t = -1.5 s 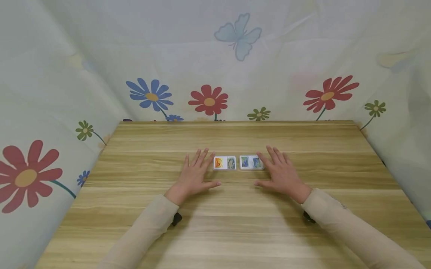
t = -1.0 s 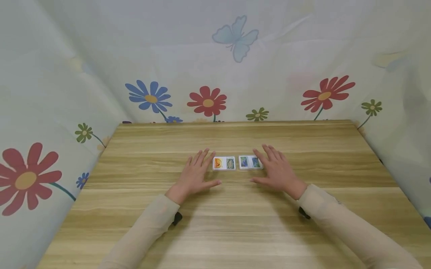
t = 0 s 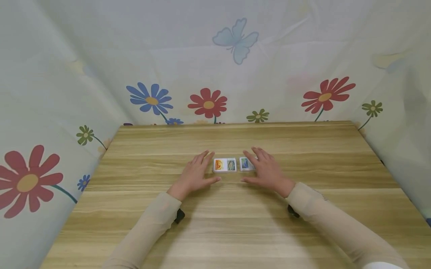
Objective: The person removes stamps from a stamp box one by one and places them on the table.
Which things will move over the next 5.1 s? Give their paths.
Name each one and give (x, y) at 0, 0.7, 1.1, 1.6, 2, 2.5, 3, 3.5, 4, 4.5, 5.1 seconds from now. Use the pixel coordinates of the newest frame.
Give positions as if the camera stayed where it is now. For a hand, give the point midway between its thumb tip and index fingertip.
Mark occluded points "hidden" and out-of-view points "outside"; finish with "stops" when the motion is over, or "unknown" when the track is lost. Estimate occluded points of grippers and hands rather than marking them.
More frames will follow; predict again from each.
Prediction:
right hand: (238, 164) (234, 163) (234, 162) (231, 161) (230, 161) (228, 161) (227, 163) stops

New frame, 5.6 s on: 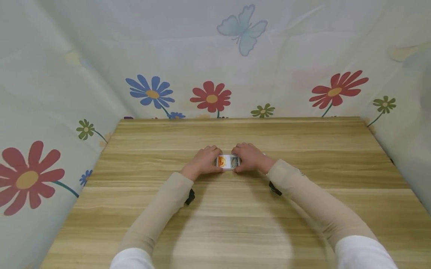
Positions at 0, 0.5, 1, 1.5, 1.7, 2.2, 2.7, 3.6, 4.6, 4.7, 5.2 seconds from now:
clear plastic box lid: (228, 161) (229, 160) (229, 160) (228, 158) (227, 153) (226, 146) stops
left hand: (219, 162) (220, 161) (219, 161) (218, 156) (218, 153) (217, 146) (217, 143) (217, 146) (216, 141) stops
right hand: (228, 162) (229, 161) (228, 161) (228, 157) (229, 153) (227, 147) (228, 143) (228, 145) (227, 142) (227, 140) (228, 138)

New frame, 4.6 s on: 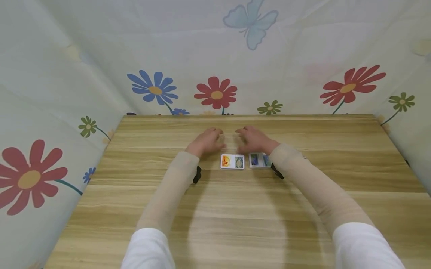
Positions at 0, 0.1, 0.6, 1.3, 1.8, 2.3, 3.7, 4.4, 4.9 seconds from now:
left hand: (221, 139) (221, 138) (220, 139) (223, 148) (223, 155) (223, 159) (223, 162) stops
right hand: (232, 140) (233, 139) (233, 136) (233, 143) (234, 149) (233, 155) (234, 160) stops

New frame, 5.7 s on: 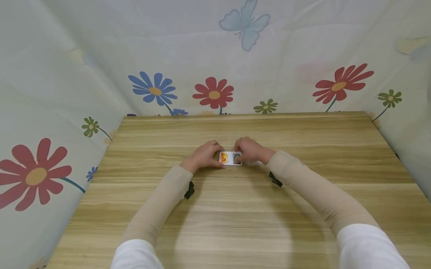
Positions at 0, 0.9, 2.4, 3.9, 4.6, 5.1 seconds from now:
gray-green postage stamp: (237, 158) (237, 158) (237, 157) (237, 156) (237, 164) (239, 173)
right hand: (231, 156) (230, 156) (231, 149) (232, 147) (232, 155) (235, 163)

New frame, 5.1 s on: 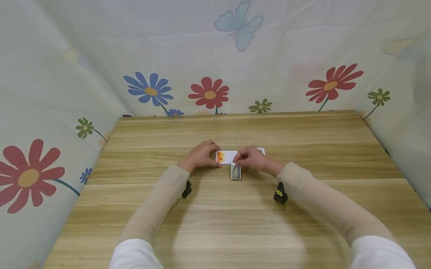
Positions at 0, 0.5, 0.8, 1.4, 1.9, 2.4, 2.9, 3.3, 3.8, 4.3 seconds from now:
right hand: (231, 162) (231, 168) (231, 168) (229, 171) (228, 171) (228, 171) (229, 168) (227, 164) (227, 157) (224, 156)

